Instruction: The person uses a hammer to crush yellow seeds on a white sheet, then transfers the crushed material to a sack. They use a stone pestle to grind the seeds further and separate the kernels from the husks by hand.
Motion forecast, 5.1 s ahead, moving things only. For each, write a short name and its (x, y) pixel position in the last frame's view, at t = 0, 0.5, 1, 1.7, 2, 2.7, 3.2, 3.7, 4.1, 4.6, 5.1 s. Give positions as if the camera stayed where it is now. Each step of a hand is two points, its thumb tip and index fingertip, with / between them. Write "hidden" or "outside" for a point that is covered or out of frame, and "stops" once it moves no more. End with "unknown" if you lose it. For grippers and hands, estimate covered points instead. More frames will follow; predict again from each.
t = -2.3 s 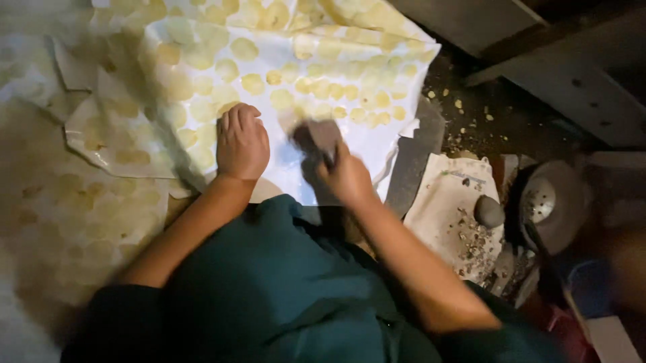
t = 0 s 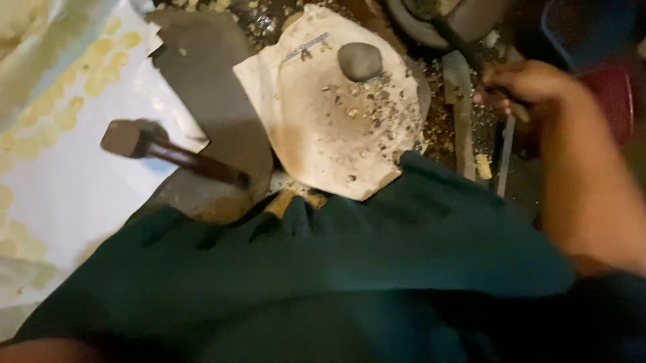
long-handled slotted ladle: (464, 48) (505, 22) (499, 24) (519, 5) (477, 35) (465, 19) (482, 35) (463, 40) (463, 36) (474, 33) (473, 34)
right hand: (492, 79)/(485, 87) (481, 96)/(492, 68) (501, 96)/(503, 81) (515, 91)/(524, 58) (502, 71)/(490, 71) (492, 72)/(493, 64) (497, 96)/(500, 84) (496, 84)/(492, 77) (489, 81)/(487, 77) (499, 75)/(498, 69) (507, 73)/(507, 66)

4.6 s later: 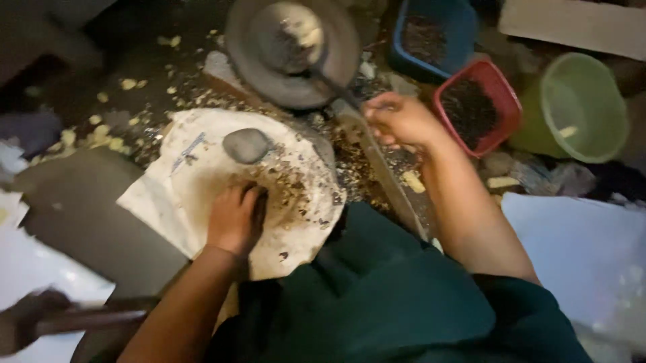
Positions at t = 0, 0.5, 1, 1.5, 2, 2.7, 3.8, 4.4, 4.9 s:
long-handled slotted ladle: (331, 86) (334, 85) (335, 86) (330, 92) (328, 86) (304, 95) stops
thin wooden stick: (403, 202) (403, 202) (403, 202) (403, 202) (403, 202) (439, 196) (432, 194) stops
wide wooden slat: (384, 171) (384, 171) (384, 171) (384, 171) (384, 171) (384, 171) (457, 235) (439, 210) (421, 218)
left hand: (262, 204)/(264, 186) (263, 205)/(260, 189) (263, 207)/(259, 189) (261, 201)/(259, 190) (263, 205)/(261, 190) (247, 244)/(248, 187) (235, 237)/(241, 194) (233, 241)/(238, 192) (227, 232)/(239, 195)
right hand: (367, 114)/(367, 107) (371, 112)/(372, 103) (371, 115)/(370, 105) (370, 119)/(370, 112) (368, 116)/(367, 106) (443, 174)/(443, 176) (397, 188)/(400, 164) (405, 189)/(416, 161) (384, 238)/(385, 231)

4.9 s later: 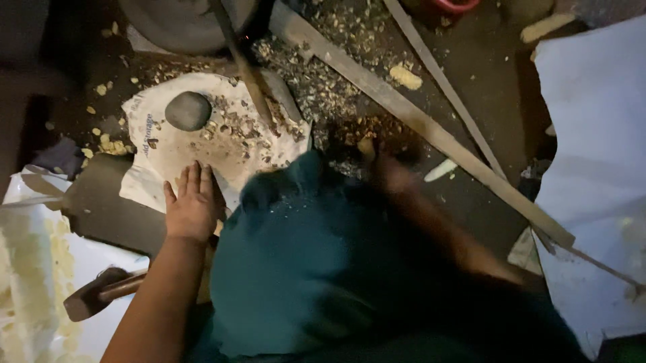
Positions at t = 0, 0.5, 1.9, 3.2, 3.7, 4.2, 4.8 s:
hollow bamboo tube: (367, 149) (310, 130) (259, 91) (258, 91) (262, 93) (255, 88) (256, 91)
left hand: (208, 201)/(205, 167) (229, 213)/(207, 168) (231, 186)/(207, 162) stops
right hand: (372, 163)/(380, 154) (314, 153)/(306, 108) (274, 103)/(256, 94) (280, 103)/(257, 98) (283, 105)/(260, 98) (278, 106)/(255, 96) (275, 105)/(255, 100)

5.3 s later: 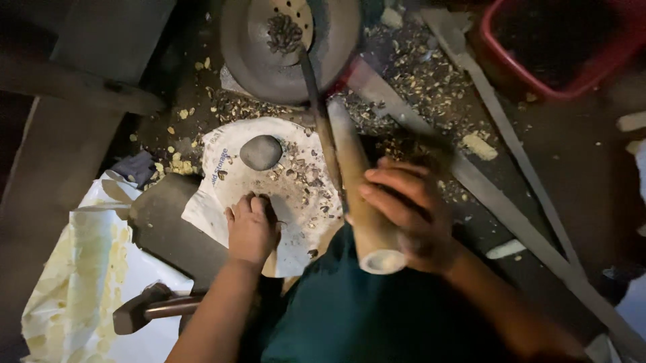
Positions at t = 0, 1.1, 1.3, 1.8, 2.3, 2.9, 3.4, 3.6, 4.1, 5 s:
long-handled slotted ladle: (311, 83) (307, 95) (299, 101) (314, 107) (312, 111) (289, 190) (486, 77) (622, 95) (596, 89) (552, 116)
scoop of dark seeds: (284, 33) (232, 82) (216, 88) (244, 93) (231, 81) (241, 208) (262, 205) stops
left hand: (278, 225)/(262, 205) (284, 223)/(263, 209) (277, 223)/(260, 216) (286, 220)/(269, 210) (284, 222)/(264, 209) (289, 213)/(232, 197) (288, 225)/(232, 200) (288, 223)/(230, 201) (284, 219)/(236, 197) (289, 221)/(238, 198)
right hand: (364, 234)/(363, 192) (344, 138)/(346, 122) (346, 153)/(344, 131) (370, 163)/(374, 141) (366, 184)/(352, 149) (384, 280)/(368, 229) (519, 243)/(525, 217) (611, 201)/(644, 166) (570, 155)/(588, 158) (596, 170)/(605, 178)

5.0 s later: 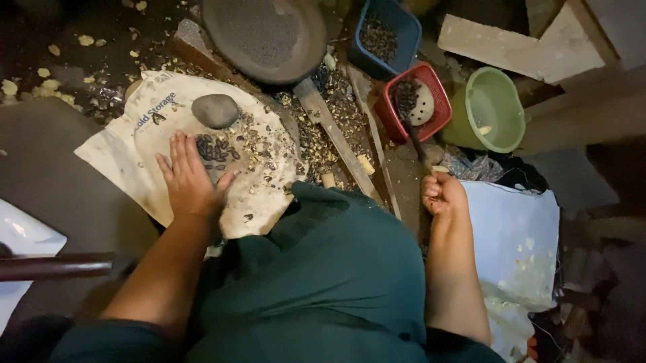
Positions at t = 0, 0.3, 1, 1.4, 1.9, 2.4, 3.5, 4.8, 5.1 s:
long-handled slotted ladle: (416, 141) (422, 139) (419, 145) (422, 140) (422, 122) (314, 58) (298, 52) (274, 67) (274, 67)
round grey stone: (215, 111) (215, 111) (215, 111) (215, 111) (215, 111) (215, 111) (215, 111) (268, 135) (241, 145)
scoop of dark seeds: (406, 97) (413, 94) (402, 103) (406, 99) (400, 73) (256, 30) (248, 40) (250, 53) (250, 53)
left hand: (234, 174)/(190, 136) (234, 175)/(190, 137) (233, 178)/(190, 139) (233, 177)/(190, 138) (234, 177)/(192, 139) (235, 175)/(192, 136) (236, 172)/(191, 135) (228, 149)/(220, 137) (213, 141)/(208, 134)
right hand: (431, 173)/(434, 177) (438, 172)/(442, 176) (436, 179)/(440, 181) (439, 175)/(443, 182) (446, 167)/(450, 172) (341, 113)/(344, 94) (329, 123)/(329, 101) (258, 141)/(261, 125) (231, 154)/(229, 131)

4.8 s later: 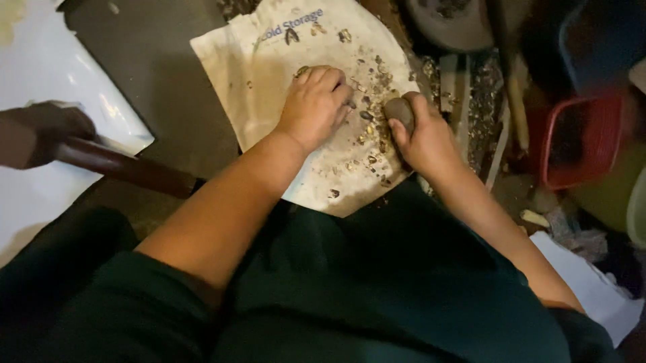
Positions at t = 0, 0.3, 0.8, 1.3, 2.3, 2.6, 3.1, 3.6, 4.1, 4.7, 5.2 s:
round grey stone: (400, 113) (367, 113) (385, 111) (379, 104) (344, 89) (361, 74) (357, 79) (362, 83) (346, 87) (369, 83) (364, 70)
left hand: (348, 109)/(347, 93) (339, 95)/(338, 85) (362, 107)/(359, 96) (331, 94)/(338, 81) (324, 86)/(328, 69) (322, 88)/(320, 71) (330, 86)/(326, 63) (326, 91)/(325, 76) (323, 90)/(321, 69) (340, 88)/(335, 73) (318, 83)/(321, 65)
right hand: (394, 121)/(405, 102) (360, 126)/(368, 96) (384, 115)/(392, 99) (377, 117)/(383, 85) (341, 102)/(343, 71) (357, 86)/(366, 56) (349, 89)/(364, 54) (355, 89)/(367, 67) (345, 101)/(346, 69) (363, 96)/(376, 66) (360, 76)/(366, 55)

